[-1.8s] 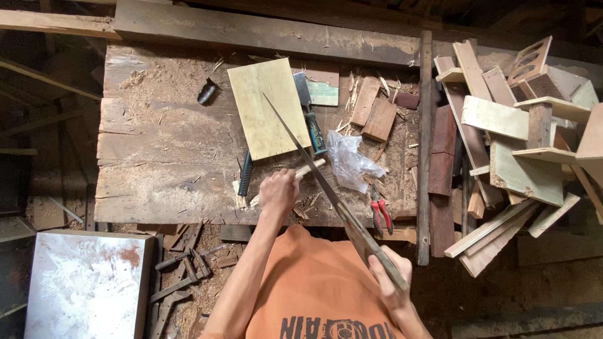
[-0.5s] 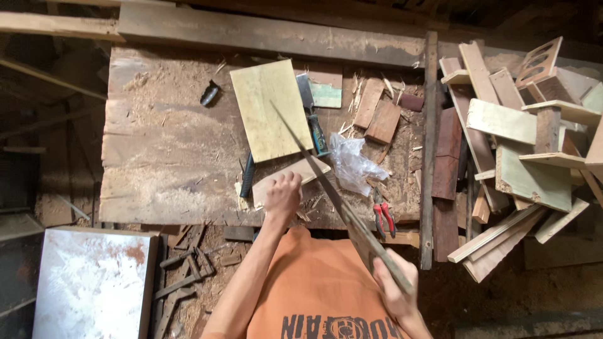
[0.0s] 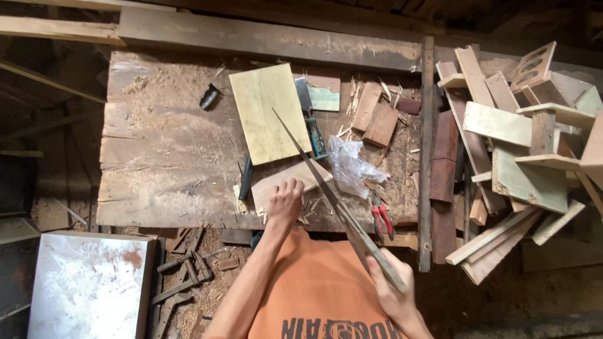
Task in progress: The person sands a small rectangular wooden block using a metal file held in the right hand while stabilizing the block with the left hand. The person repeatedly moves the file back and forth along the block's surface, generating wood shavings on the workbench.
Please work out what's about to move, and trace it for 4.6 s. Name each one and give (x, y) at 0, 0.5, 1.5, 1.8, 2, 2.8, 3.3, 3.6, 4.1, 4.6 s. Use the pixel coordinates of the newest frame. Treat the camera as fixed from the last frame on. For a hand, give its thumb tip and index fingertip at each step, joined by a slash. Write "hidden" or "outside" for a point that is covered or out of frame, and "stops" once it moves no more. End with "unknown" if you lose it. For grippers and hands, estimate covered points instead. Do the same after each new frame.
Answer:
long hand saw with wooden handle: (341, 208) (344, 212) (346, 205) (344, 204) (347, 210) (351, 215) (350, 212) (332, 188) (341, 199) (332, 185)
small rectangular wooden block: (291, 185) (292, 186) (292, 178) (290, 178) (292, 180) (290, 176) (292, 178) (293, 181) (292, 175) (290, 171)
left hand: (294, 189)/(296, 186) (294, 186)/(296, 183) (296, 174)/(295, 175) (295, 174)/(293, 175) (295, 180)/(295, 179) (292, 175)/(292, 173) (293, 176)/(295, 176) (296, 177)/(297, 178) (292, 173)/(296, 171) (293, 176)/(295, 169)
right hand: (369, 253)/(369, 264) (369, 257)/(370, 266) (368, 248)/(366, 260) (371, 253)/(373, 265) (370, 255)/(372, 262) (370, 262)/(371, 267) (370, 254)/(370, 260) (360, 243)/(361, 252) (371, 248)/(374, 261) (362, 243)/(367, 254)

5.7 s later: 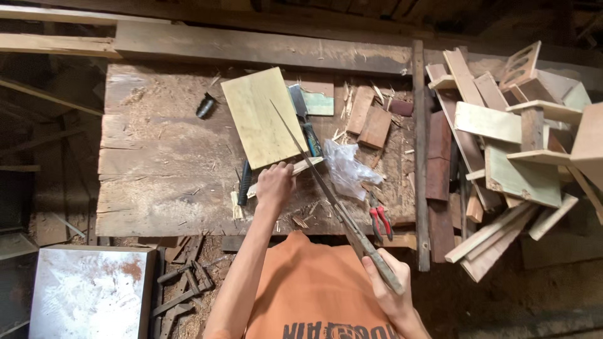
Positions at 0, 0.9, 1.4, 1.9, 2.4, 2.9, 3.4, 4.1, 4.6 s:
long hand saw with wooden handle: (336, 204) (328, 192) (325, 191) (326, 192) (324, 191) (325, 188) (334, 200) (336, 209) (337, 210)
small rectangular wooden block: (285, 176) (286, 180) (281, 177) (282, 177) (285, 183) (290, 187) (287, 181) stops
left hand: (291, 174)/(287, 175) (292, 177)/(287, 177) (295, 174)/(287, 174) (295, 173)/(290, 170) (291, 182)/(287, 185) (293, 191)/(294, 188) (298, 179)/(291, 179) (291, 183)/(289, 185) (296, 181)/(289, 184)
right hand: (362, 254)/(364, 262) (357, 245)/(360, 256) (362, 253)/(367, 265) (364, 255)/(370, 267) (359, 250)/(363, 260) (359, 250)/(362, 259) (373, 265)/(371, 270) (366, 260)/(371, 271) (368, 260)/(372, 272)

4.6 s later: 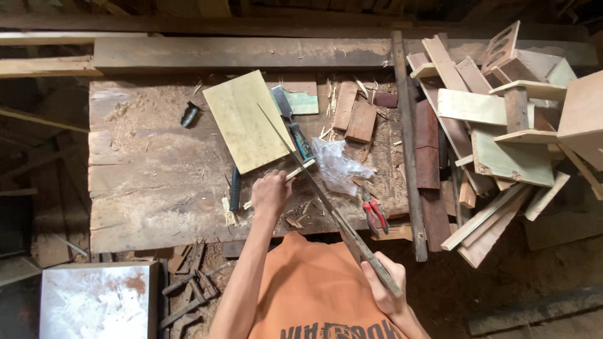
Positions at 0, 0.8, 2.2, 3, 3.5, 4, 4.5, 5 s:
long hand saw with wooden handle: (329, 206) (320, 195) (321, 196) (332, 208) (334, 208) (335, 208) (330, 202) (329, 204)
small rectangular wooden block: (280, 184) (278, 181) (276, 185) (280, 190) (283, 193) stops

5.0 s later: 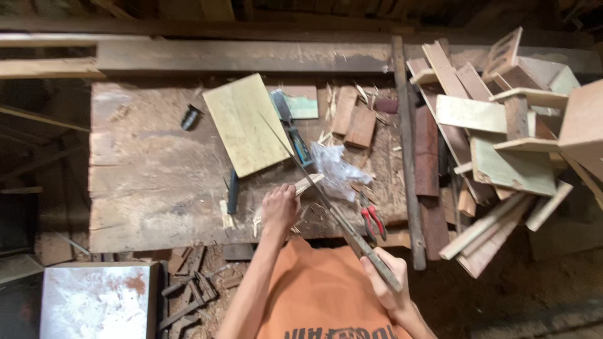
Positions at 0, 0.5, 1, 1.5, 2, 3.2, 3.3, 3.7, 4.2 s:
long hand saw with wooden handle: (329, 207) (326, 198) (326, 195) (329, 201) (335, 208) (343, 215) (342, 213) (338, 211) (350, 225)
left hand: (293, 188)/(291, 187) (292, 183)/(285, 188) (296, 189)/(293, 190) (295, 198)/(297, 196) (297, 188)/(293, 194) (299, 197)/(297, 193) (297, 195)/(296, 195) (306, 183)/(298, 188) (307, 184)/(299, 185)
right hand: (370, 261)/(375, 269) (369, 258)/(372, 267) (366, 252)/(371, 262) (363, 253)/(367, 263) (374, 265)/(377, 276) (383, 266)/(385, 277) (382, 265)/(382, 274) (378, 268)/(378, 275) (385, 272)/(389, 283)

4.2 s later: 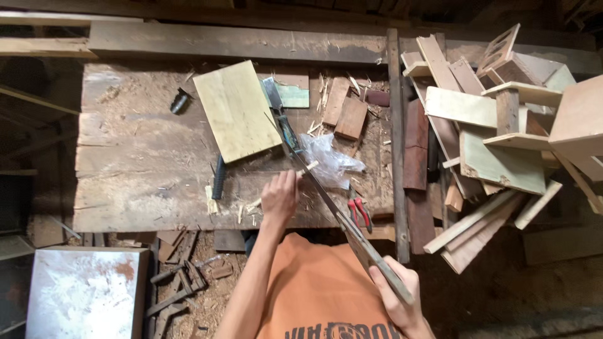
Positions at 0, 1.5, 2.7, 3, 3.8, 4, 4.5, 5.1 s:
long hand saw with wooden handle: (337, 215) (337, 215) (336, 213) (328, 203) (340, 217) (327, 195) (329, 198) (346, 224)

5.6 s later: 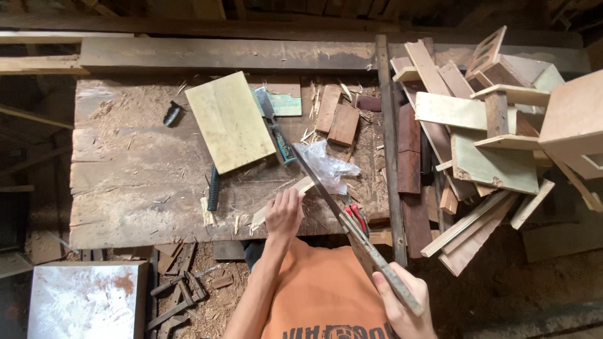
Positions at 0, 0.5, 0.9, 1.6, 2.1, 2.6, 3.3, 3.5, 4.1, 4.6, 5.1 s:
long hand saw with wooden handle: (349, 225) (336, 215) (326, 209) (336, 222) (338, 222) (328, 210) (334, 218) (327, 206) (329, 211) (326, 209) (321, 209)
small rectangular wooden block: (284, 201) (285, 201) (284, 197) (284, 197) (285, 200) (287, 200) (285, 201) (291, 204) (284, 196) (279, 189) (276, 191)
left hand: (300, 195)/(294, 195) (302, 190)/(294, 194) (300, 188)/(293, 192) (300, 187)/(293, 189) (303, 189)/(295, 191) (303, 190)/(294, 194) (299, 190)/(292, 190) (307, 195)/(299, 197) (299, 186)/(292, 190) (292, 179)/(288, 178) (294, 185)/(287, 182)
right hand: (378, 273)/(378, 283) (363, 260)/(365, 272) (357, 257)/(358, 266) (363, 264)/(366, 273) (361, 263)/(362, 271) (358, 257)/(360, 268) (361, 261)/(362, 270) (358, 254)/(356, 261) (365, 268)/(365, 278) (359, 260)/(363, 270) (357, 262)/(361, 272)

